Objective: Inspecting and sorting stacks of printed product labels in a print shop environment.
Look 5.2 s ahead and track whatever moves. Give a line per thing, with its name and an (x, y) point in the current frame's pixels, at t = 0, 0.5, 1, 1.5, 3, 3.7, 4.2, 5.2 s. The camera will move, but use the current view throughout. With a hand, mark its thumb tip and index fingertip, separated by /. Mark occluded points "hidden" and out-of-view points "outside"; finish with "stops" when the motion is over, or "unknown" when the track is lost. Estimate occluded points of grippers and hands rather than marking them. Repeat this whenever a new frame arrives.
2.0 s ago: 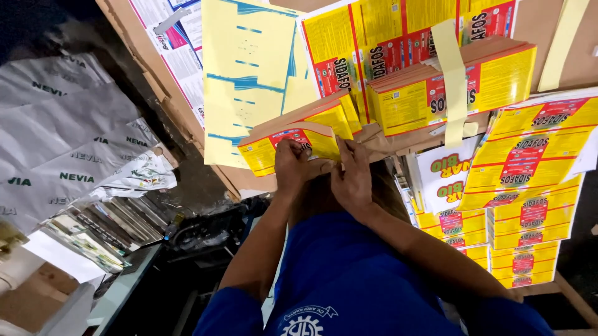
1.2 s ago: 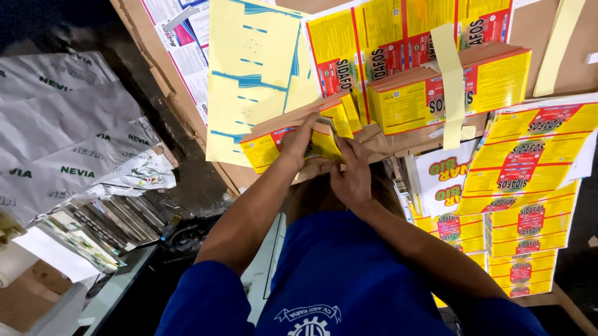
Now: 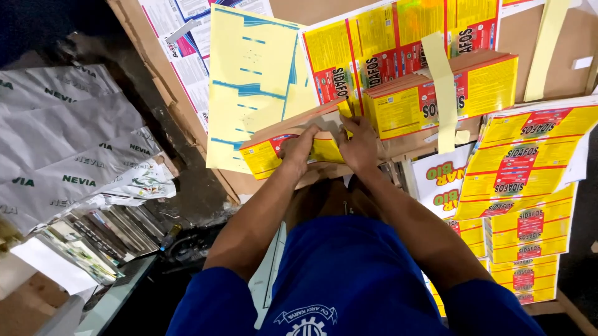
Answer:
stack of yellow and red SIDAFOS labels: (292, 151) (295, 147) (291, 152) (298, 186) (494, 304) (422, 253) (380, 292) (348, 286)
left hand: (318, 127)/(297, 143) (311, 117)/(291, 141) (284, 138)/(298, 137) (224, 189)/(242, 174) outside/(461, 334) outside/(375, 311) outside/(320, 313) (245, 303)/(266, 262)
right hand: (341, 130)/(342, 117) (339, 129)/(337, 122) (320, 147)/(326, 124) (342, 190)/(338, 159) (551, 263)/(490, 231) (433, 200)/(403, 173) (417, 255)/(388, 215) (459, 270)/(406, 222)

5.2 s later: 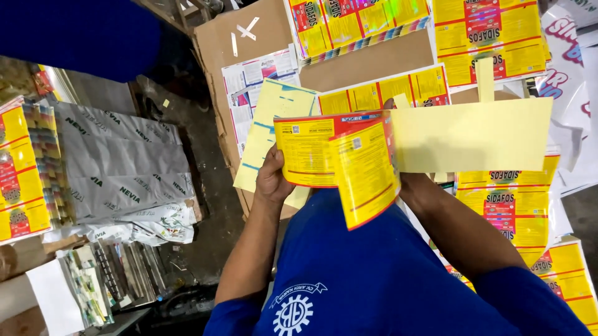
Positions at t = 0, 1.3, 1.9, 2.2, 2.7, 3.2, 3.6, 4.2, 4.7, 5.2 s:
left hand: (280, 154)/(298, 134) (289, 151)/(304, 135) (292, 153)/(303, 137) (292, 155)/(305, 138) (288, 155)/(304, 139) (289, 159)/(303, 144) (290, 159)/(302, 146) (289, 154)/(300, 143) (289, 154)/(305, 140) (286, 154)/(305, 137)
right hand: (399, 108)/(376, 107) (389, 125)/(369, 130) (405, 148)/(381, 154) (384, 134)/(359, 144) (382, 130)/(350, 145) (387, 124)/(349, 137) (393, 121)/(353, 134) (423, 142)/(387, 151) (423, 141)/(388, 150) (401, 117)/(359, 128)

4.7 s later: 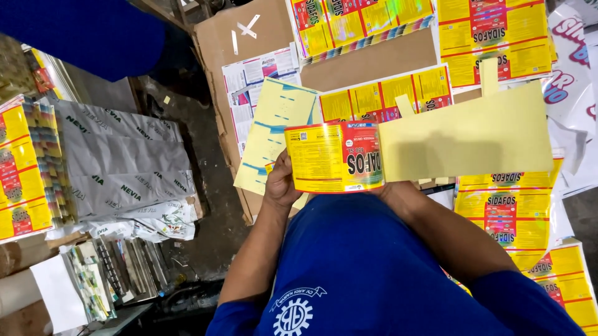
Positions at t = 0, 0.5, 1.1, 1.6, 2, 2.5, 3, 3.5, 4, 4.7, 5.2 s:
right hand: (425, 143)/(389, 152) (401, 120)/(359, 132) (390, 124)/(350, 135) (384, 127)/(347, 138) (370, 137)/(340, 147) (365, 140)/(340, 149) (369, 140)/(342, 148) (373, 136)/(344, 147) (376, 135)/(343, 144) (375, 139)/(344, 145) (372, 151)/(349, 157)

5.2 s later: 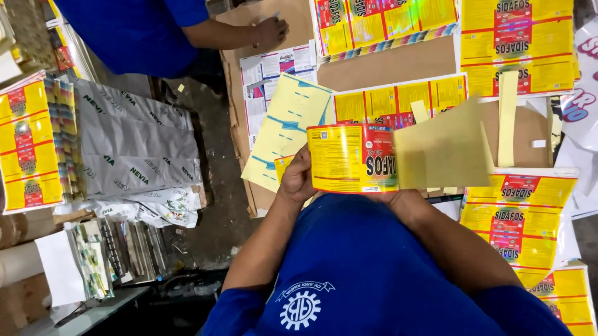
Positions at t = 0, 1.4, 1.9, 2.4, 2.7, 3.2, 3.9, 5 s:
stack of yellow and red SIDAFOS labels: (361, 159) (369, 161) (370, 167) (370, 166) (367, 165) (365, 161) (361, 157) (359, 153)
left hand: (307, 155)/(326, 140) (317, 154)/(331, 134) (320, 158)/(334, 135) (320, 157)/(333, 131) (319, 157)/(331, 130) (317, 154)/(331, 131) (312, 148)/(329, 130) (305, 139)/(320, 126)
right hand: (385, 151)/(361, 154) (386, 167)/(379, 160) (394, 181)/(386, 166) (402, 167)/(387, 161) (385, 182)/(378, 170) (387, 168)/(368, 155) (397, 150)/(372, 146) (386, 138)/(358, 140)

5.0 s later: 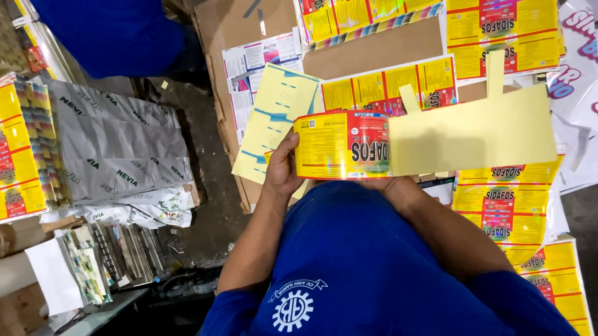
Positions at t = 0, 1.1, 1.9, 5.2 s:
stack of yellow and red SIDAFOS labels: (350, 146) (354, 150) (353, 154) (433, 184)
left hand: (295, 135)/(309, 120) (306, 142)/(321, 125) (308, 146)/(323, 127) unknown
right hand: (377, 129)/(349, 132) (402, 152)/(374, 159) (365, 161)/(352, 163) (452, 197)/(455, 155)

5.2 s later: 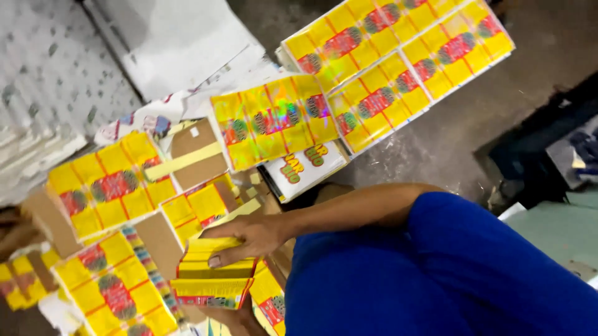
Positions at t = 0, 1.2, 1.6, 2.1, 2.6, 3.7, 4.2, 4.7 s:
stack of yellow and red SIDAFOS labels: (215, 275) (230, 296) (230, 305) (226, 306) (225, 317) (227, 325) stops
right hand: (215, 267)/(199, 258) (190, 279)/(189, 288) (189, 279)/(189, 298) (195, 278)/(195, 292) (198, 294)/(199, 300) (185, 307)/(185, 316) (208, 319)/(201, 318) (193, 300)/(194, 312)

